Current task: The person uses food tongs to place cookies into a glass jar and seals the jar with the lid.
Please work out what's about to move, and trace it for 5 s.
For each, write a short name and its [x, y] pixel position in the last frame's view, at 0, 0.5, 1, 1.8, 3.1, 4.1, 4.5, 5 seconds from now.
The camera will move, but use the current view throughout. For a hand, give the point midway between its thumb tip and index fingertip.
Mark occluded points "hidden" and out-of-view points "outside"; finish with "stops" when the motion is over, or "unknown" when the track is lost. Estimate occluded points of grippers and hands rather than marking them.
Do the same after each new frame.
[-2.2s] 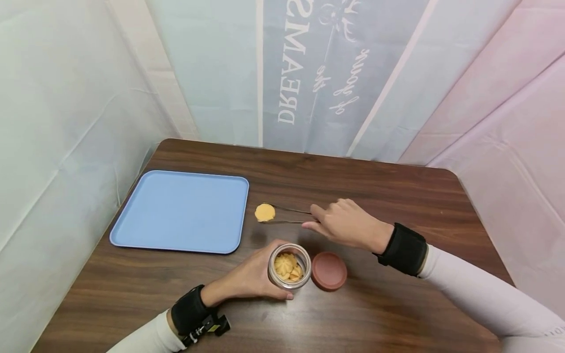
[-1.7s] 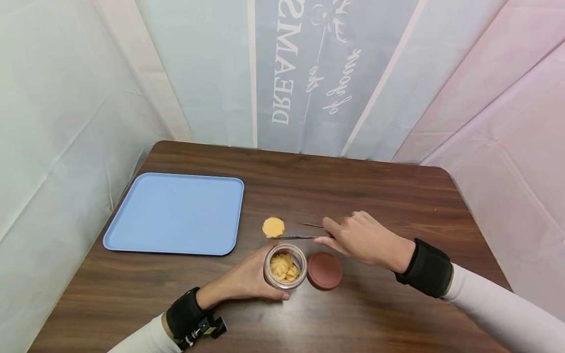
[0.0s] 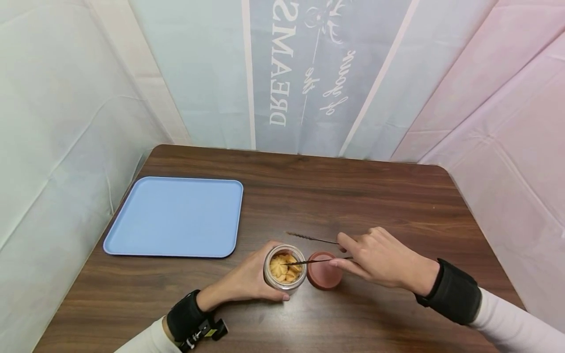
metal food tongs: [324, 250] [314, 240] [297, 222] [273, 214] [252, 221] stops
right hand: [347, 262] [336, 251] [317, 233] [289, 223] [264, 227] [265, 228] [265, 229] [274, 226]

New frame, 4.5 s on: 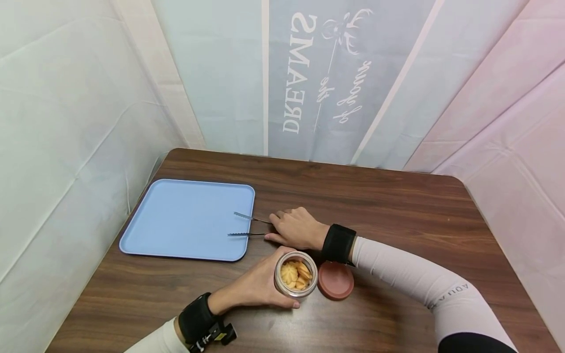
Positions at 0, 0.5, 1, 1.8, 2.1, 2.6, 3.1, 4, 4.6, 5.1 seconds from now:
round reddish-brown jar lid: [335, 279] [335, 279] [335, 279] [335, 279] [334, 280] [335, 279] [336, 261] [293, 273] stops
right hand: [276, 234] [286, 231] [318, 238] [329, 281] [329, 287] [332, 287] [335, 269] [296, 284] [292, 283] [284, 287]

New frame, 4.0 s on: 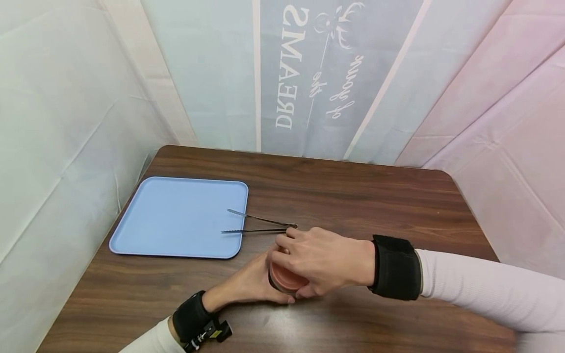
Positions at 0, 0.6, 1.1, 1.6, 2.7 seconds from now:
left hand: [300, 275] [298, 275] [300, 272] [301, 289] [300, 273]
right hand: [291, 280] [288, 278] [280, 283] [291, 283] [286, 281]

